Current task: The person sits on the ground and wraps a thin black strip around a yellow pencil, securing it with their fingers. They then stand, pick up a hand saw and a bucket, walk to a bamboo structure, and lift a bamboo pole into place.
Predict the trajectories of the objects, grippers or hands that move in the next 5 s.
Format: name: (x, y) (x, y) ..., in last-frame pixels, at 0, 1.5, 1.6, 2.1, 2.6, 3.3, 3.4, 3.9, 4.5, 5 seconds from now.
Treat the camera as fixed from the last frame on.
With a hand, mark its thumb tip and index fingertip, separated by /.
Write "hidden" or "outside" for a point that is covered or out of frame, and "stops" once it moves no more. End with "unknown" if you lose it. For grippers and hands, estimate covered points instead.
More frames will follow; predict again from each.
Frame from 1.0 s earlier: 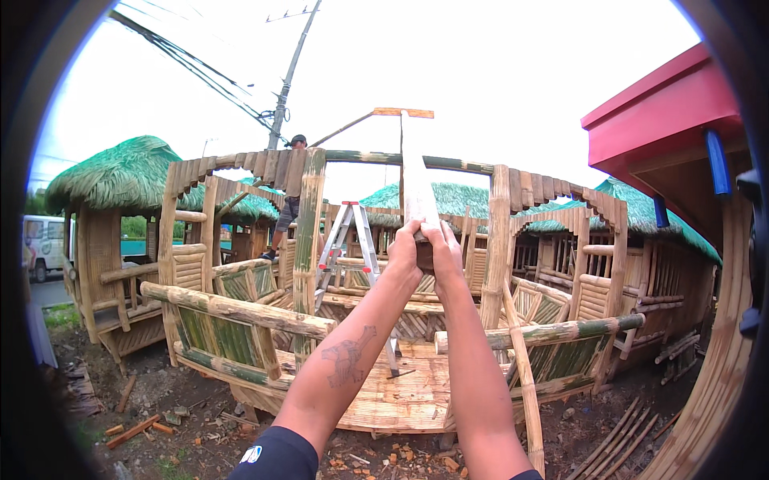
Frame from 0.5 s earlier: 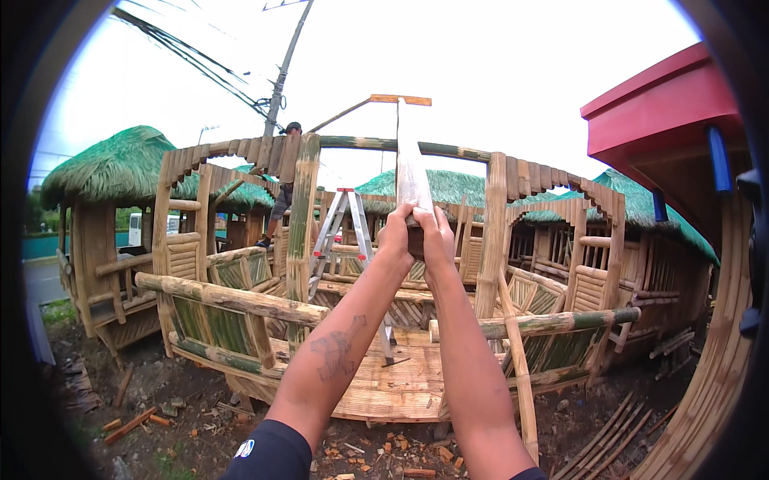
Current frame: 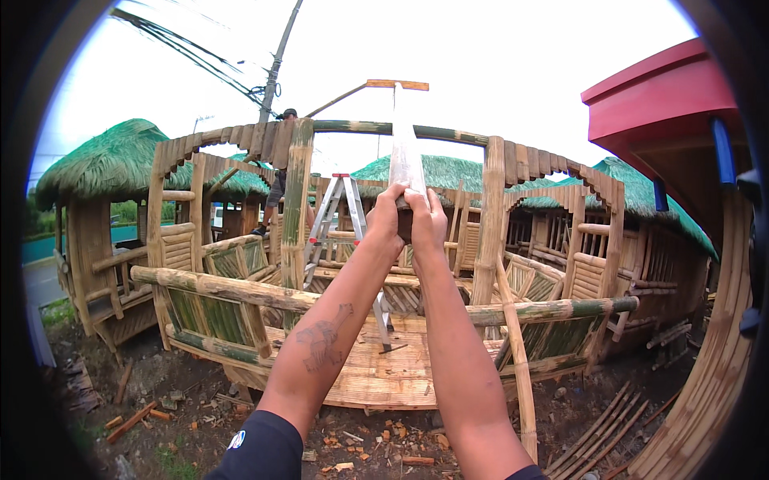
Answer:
left hand: (398, 185)/(409, 190) (401, 186)/(401, 188) (401, 189)/(389, 185) stops
right hand: (411, 194)/(423, 191) (439, 175)/(411, 178) (437, 175)/(409, 177) (442, 170)/(421, 181) (441, 173)/(432, 184) (398, 190)/(408, 179) (400, 190)/(407, 178) (399, 190)/(406, 178) (398, 191)/(413, 178) (398, 191)/(413, 178)

